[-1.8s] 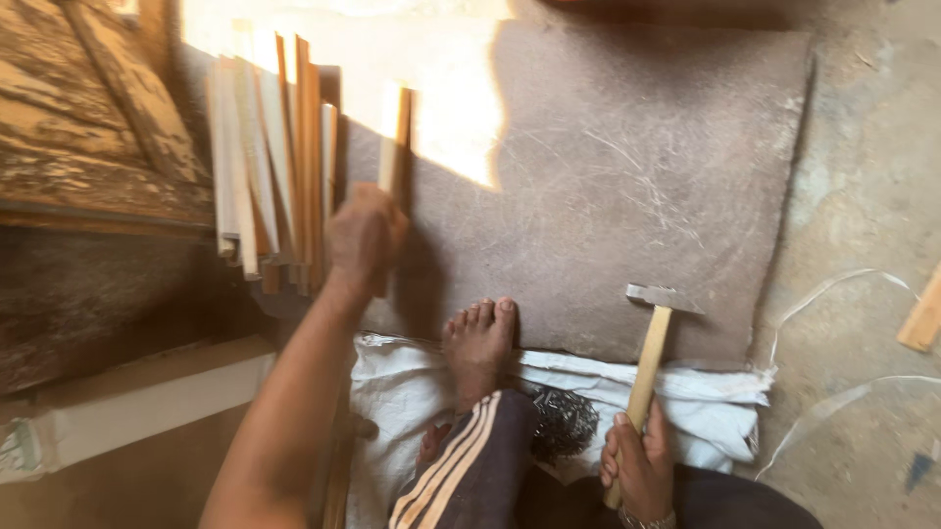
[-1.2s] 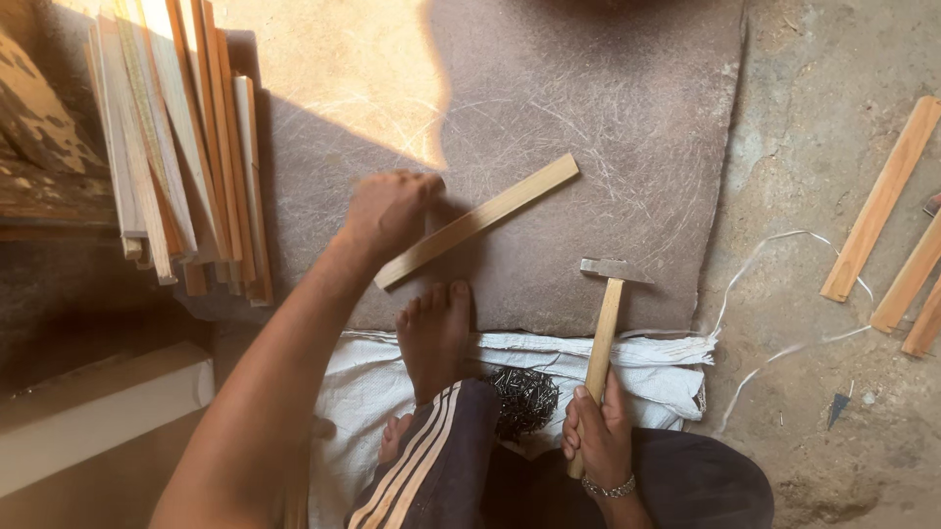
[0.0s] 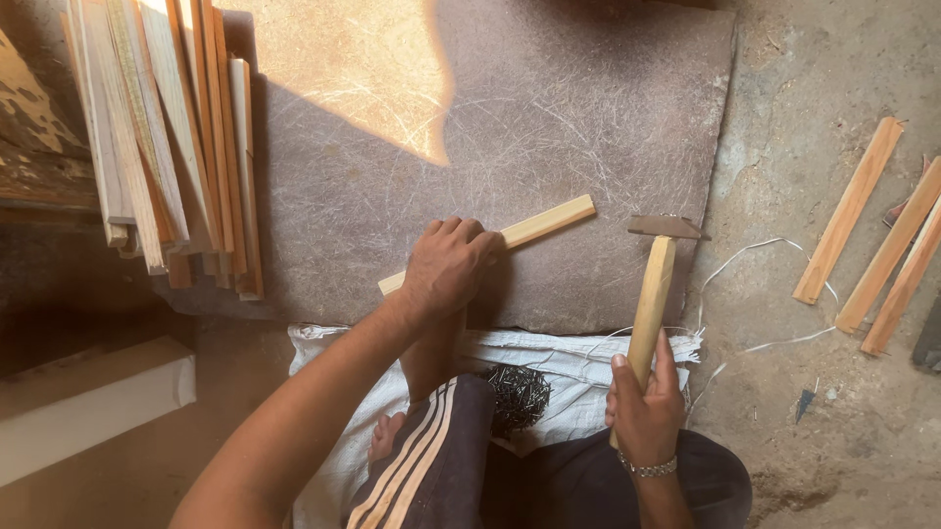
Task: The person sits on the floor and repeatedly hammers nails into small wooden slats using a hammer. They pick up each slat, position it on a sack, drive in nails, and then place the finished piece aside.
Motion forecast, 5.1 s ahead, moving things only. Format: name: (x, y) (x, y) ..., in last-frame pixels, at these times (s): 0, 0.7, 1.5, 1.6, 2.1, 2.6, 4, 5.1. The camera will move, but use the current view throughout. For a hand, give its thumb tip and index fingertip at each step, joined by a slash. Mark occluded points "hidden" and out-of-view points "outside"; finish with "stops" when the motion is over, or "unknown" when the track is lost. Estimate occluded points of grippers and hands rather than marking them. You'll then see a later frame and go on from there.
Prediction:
hammer with wooden handle: (648, 312) (620, 342) (624, 344) (624, 340) (622, 336) (626, 338) (699, 391) (631, 336)
yellow wooden slat with brown edge: (488, 244) (477, 224) (477, 224) (477, 224) (477, 224) (475, 226) (474, 228) (493, 201)
left hand: (493, 256)/(494, 245) (510, 415)/(523, 406) (539, 364)/(540, 363) (530, 389)/(535, 395) (535, 355)/(554, 355) (579, 231)/(578, 222) (554, 235)/(569, 173) (405, 205)/(378, 183)
right hand: (617, 358)/(657, 325) (592, 389)/(632, 357) (598, 391)/(630, 360) (599, 385)/(629, 354) (597, 381)/(628, 351) (599, 383)/(629, 351) (636, 404)/(680, 390) (603, 388)/(640, 360)

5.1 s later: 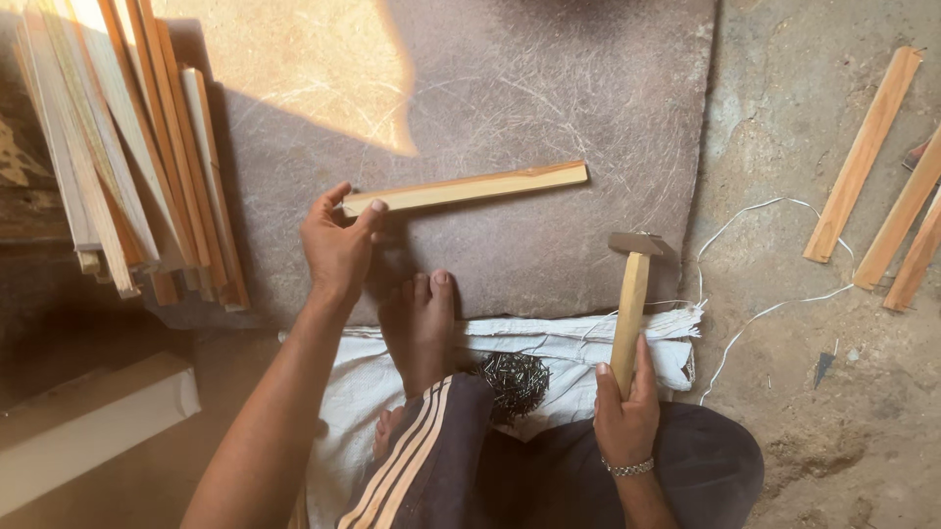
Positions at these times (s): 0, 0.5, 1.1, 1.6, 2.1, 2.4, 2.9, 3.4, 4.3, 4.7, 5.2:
hammer with wooden handle: (629, 316) (598, 267) (593, 269) (600, 327) (600, 326) (599, 324) (619, 292) (699, 267) (564, 323) (598, 329) (591, 319)
yellow wooden slat with brown edge: (465, 188) (446, 212) (446, 212) (446, 212) (438, 207) (433, 206) (419, 205) (418, 207) (483, 170) hidden hidden
bundle of wooden slats: (129, 154) (129, 154) (129, 154) (129, 154) (129, 154) (129, 154) (129, 154) (129, 154) (129, 154) (129, 154) (98, 144)
left hand: (382, 201)/(355, 181) (521, 423)/(528, 412) (541, 395)/(541, 386) (544, 201)/(540, 205) (538, 185)/(542, 182) (539, 188)/(543, 182) (542, 192)/(549, 175) (538, 199)/(531, 136) (454, 187)/(446, 179) (578, 205)/(569, 161) (116, 115)/(7, 142)
right hand: (603, 371)/(641, 340) (586, 322)/(622, 283) (582, 330)/(615, 290) (580, 381)/(613, 342) (579, 378)/(614, 338) (577, 376)/(611, 337) (600, 363)/(642, 322) (628, 350)/(679, 320) (557, 378)/(578, 338) (585, 380)/(609, 334) (578, 375)/(600, 332)

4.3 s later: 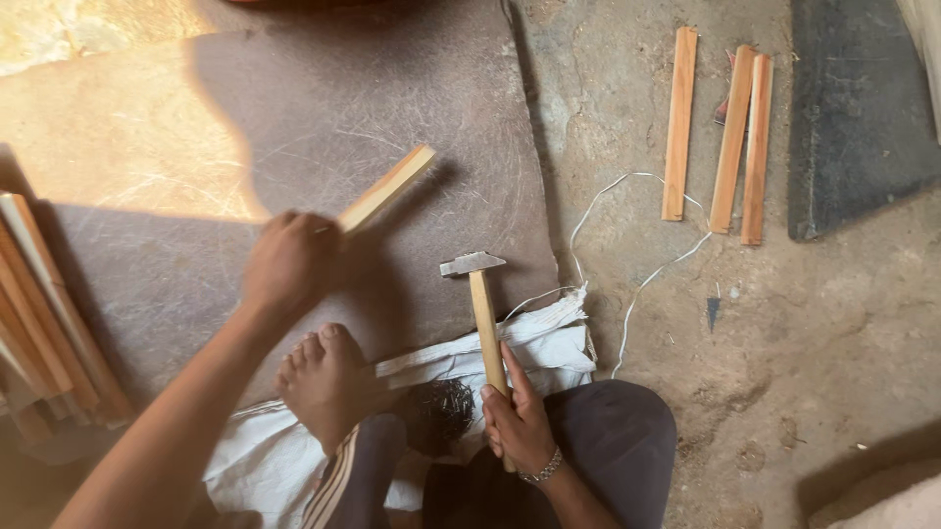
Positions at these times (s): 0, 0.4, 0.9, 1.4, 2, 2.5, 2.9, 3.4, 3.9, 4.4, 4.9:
hammer with wooden handle: (488, 338) (519, 336) (514, 328) (509, 328) (508, 334) (510, 338) (523, 344) (549, 302) (544, 291) (544, 303) (546, 312)
yellow wooden slat with brown edge: (350, 220) hidden hidden hidden hidden hidden (724, 143) stops
grey and orange wooden slat: hidden hidden hidden hidden (210, 279) (217, 293) (368, 215) (376, 259) stops
bundle of wooden slats: (37, 316) (37, 316) outside outside (80, 286) (72, 284) stops
left hand: (341, 237)/(335, 230) (459, 228)/(443, 189) outside (34, 304)/outside (126, 313)/(56, 292) (220, 280)/(205, 284) (353, 231)/(352, 225) (468, 382)/(484, 363) (465, 443)/(465, 431) (474, 425)/(470, 411) (470, 249)/(476, 245)
right hand: (491, 395)/(507, 349) (517, 390)/(532, 338) (513, 385)/(528, 337) (504, 388)/(520, 342) (506, 391)/(523, 345) (507, 387)/(521, 341) (514, 398)/(537, 351) (534, 348)/(566, 311) (532, 353)/(563, 305) (530, 362)/(563, 316) (527, 370)/(560, 325)

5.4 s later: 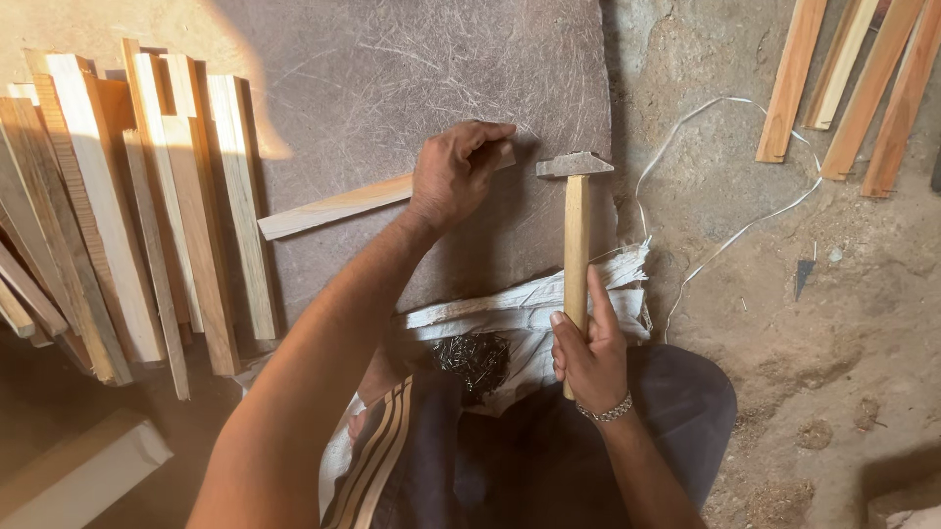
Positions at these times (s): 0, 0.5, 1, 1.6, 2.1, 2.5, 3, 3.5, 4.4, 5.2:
hammer with wooden handle: (576, 253) (579, 251) (575, 230) (564, 221) (601, 268) (601, 259) (606, 260) (561, 233) (571, 257) (570, 259)
grey and orange wooden slat: (387, 193) (388, 191) (372, 199) (370, 189) (392, 187) (354, 187) (398, 215) (371, 210) stops
left hand: (503, 144)/(508, 136) (504, 145)/(513, 139) (506, 158)/(495, 95) (482, 166)/(483, 100) (487, 148)/(474, 124) (284, 147)/(209, 134) (403, 220)/(414, 193) (487, 391)/(495, 380) (476, 255)/(481, 252) (485, 153)/(490, 150)
right hand: (557, 318)/(593, 269) (557, 317)/(594, 267) (553, 306)/(592, 260) (554, 302)/(586, 259) (577, 324)/(615, 284) (575, 324)/(610, 280) (580, 325)/(615, 280) (548, 299)/(580, 251) (555, 320)/(589, 273) (553, 325)/(584, 278)

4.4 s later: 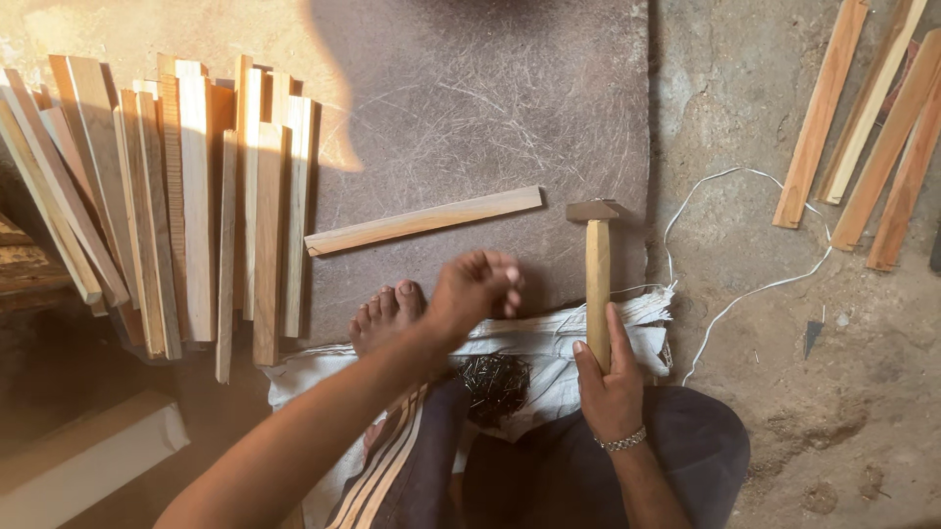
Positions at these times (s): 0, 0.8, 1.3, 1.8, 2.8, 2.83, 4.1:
hammer with wooden handle: (598, 288) (597, 289) (595, 285) (577, 254) (574, 308) (572, 306) (578, 310)
grey and orange wooden slat: (423, 220) (423, 214) (416, 213) (409, 210) (437, 204) (447, 194) (819, 164)
pale cream wooden slat: (297, 216) (297, 216) (297, 216) (297, 216) (297, 216) (297, 216) (364, 184)
left hand: (511, 275)/(515, 273) (531, 183)/(535, 181) (534, 187)/(537, 185) (531, 191)/(530, 132) (437, 209)/(437, 202) (453, 201)/(448, 195) (344, 221)/(348, 220)
right hand: (578, 345)/(614, 304) (576, 350)/(607, 309) (575, 343)/(611, 303) (567, 325)/(598, 283) (561, 362)/(584, 320) stops

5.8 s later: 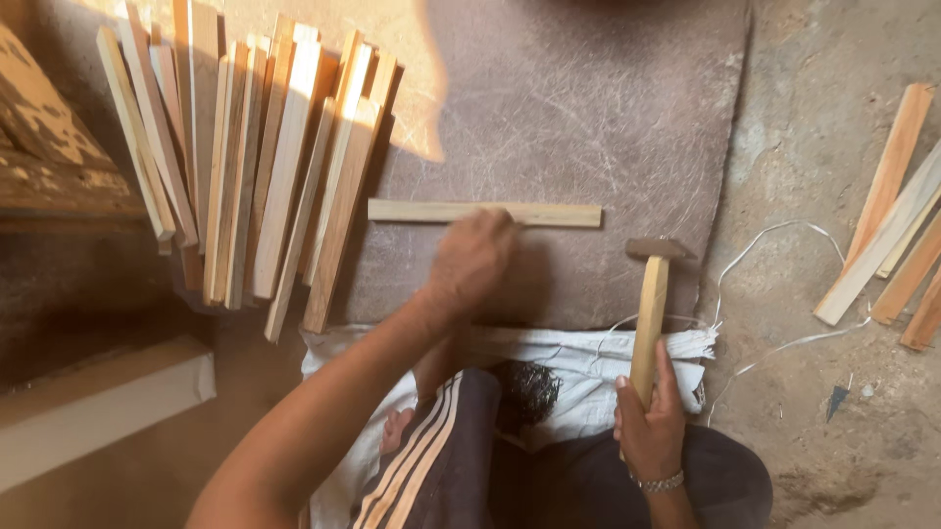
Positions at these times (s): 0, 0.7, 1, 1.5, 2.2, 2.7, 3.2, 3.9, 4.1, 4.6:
hammer with wooden handle: (647, 326) (644, 322) (651, 310) (643, 289) (635, 325) (634, 324) (636, 324) (686, 255) (674, 285) (629, 330)
pale cream wooden slat: (485, 215) (477, 210) (472, 209) (472, 209) (472, 209) (463, 208) (464, 207) (457, 209) (463, 213) (470, 205)
left hand: (502, 268)/(516, 248) (474, 228)/(489, 205) (527, 343)/(540, 334) (519, 417)/(530, 417) (562, 223)/(570, 216) (569, 189)/(574, 184) (572, 192)/(576, 188) (567, 200)/(569, 136) (553, 195)/(562, 133) (558, 202)/(559, 167)
right hand: (621, 379)/(661, 339) (616, 376)/(655, 339) (622, 368)/(664, 331) (620, 347)/(660, 307) (608, 379)/(644, 341) (606, 382)/(642, 342) (611, 380)/(653, 338) (640, 344)/(693, 309) (620, 341)/(668, 314) (604, 383)/(642, 350)

